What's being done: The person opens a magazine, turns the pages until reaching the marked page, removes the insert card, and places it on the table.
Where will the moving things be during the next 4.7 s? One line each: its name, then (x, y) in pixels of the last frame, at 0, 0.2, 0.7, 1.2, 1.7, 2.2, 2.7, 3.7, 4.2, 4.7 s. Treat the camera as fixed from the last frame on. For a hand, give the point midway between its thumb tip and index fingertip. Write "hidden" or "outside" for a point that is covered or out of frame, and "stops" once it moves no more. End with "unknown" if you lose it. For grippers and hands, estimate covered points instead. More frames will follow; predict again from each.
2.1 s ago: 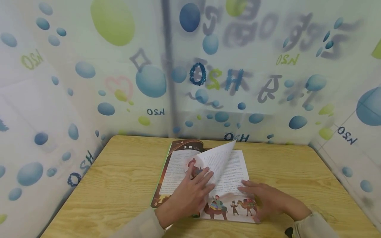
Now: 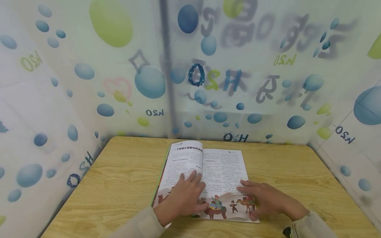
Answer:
left hand: (202, 195) (206, 200) (205, 202) (203, 199) (212, 186) (213, 191) (212, 196) (201, 193) stops
right hand: (238, 202) (238, 201) (235, 195) (240, 186) (247, 177) (243, 189) (239, 202) (239, 203) unknown

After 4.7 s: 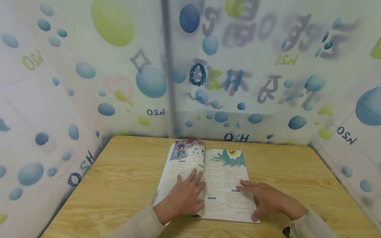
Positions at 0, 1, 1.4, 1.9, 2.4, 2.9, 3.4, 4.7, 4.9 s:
left hand: (201, 193) (209, 200) (208, 203) (209, 194) (217, 195) (214, 200) (205, 198) (200, 191) (200, 191)
right hand: (239, 203) (236, 199) (236, 193) (242, 180) (249, 175) (241, 190) (240, 204) stops

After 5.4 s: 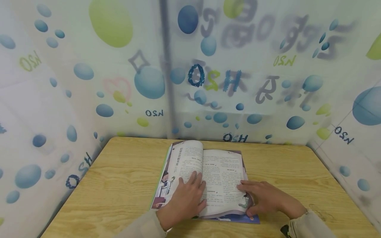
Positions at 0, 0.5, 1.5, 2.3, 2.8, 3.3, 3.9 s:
left hand: (202, 191) (215, 199) (220, 199) (209, 201) (204, 193) stops
right hand: (238, 200) (236, 195) (240, 180) (240, 199) (239, 204) stops

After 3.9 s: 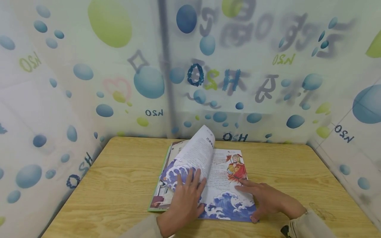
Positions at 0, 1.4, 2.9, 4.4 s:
left hand: (202, 192) (199, 193) (209, 196) (210, 199)
right hand: (239, 204) (238, 202) (239, 191) (241, 200)

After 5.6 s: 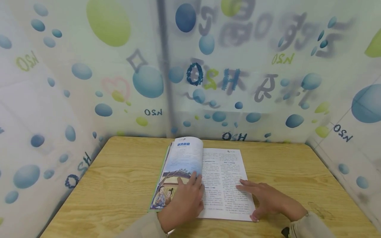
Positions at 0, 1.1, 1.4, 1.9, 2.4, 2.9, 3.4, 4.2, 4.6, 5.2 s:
left hand: (199, 194) (198, 191) (198, 191) (210, 203) (209, 196) (215, 191) (209, 198) (203, 197) (199, 195) (197, 194)
right hand: (240, 203) (238, 201) (238, 200) (234, 192) (237, 180) (242, 178) (239, 200) unknown

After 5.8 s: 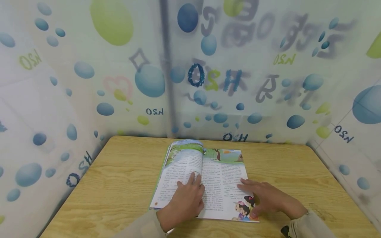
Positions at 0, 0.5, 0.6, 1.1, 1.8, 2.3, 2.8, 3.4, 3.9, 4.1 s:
left hand: (197, 194) (197, 194) (197, 194) (202, 195) (204, 199) (208, 191) (215, 188) (209, 195) (203, 194) (202, 195)
right hand: (240, 200) (239, 199) (239, 198) (237, 194) (232, 184) (238, 176) (241, 174) (240, 202) unknown

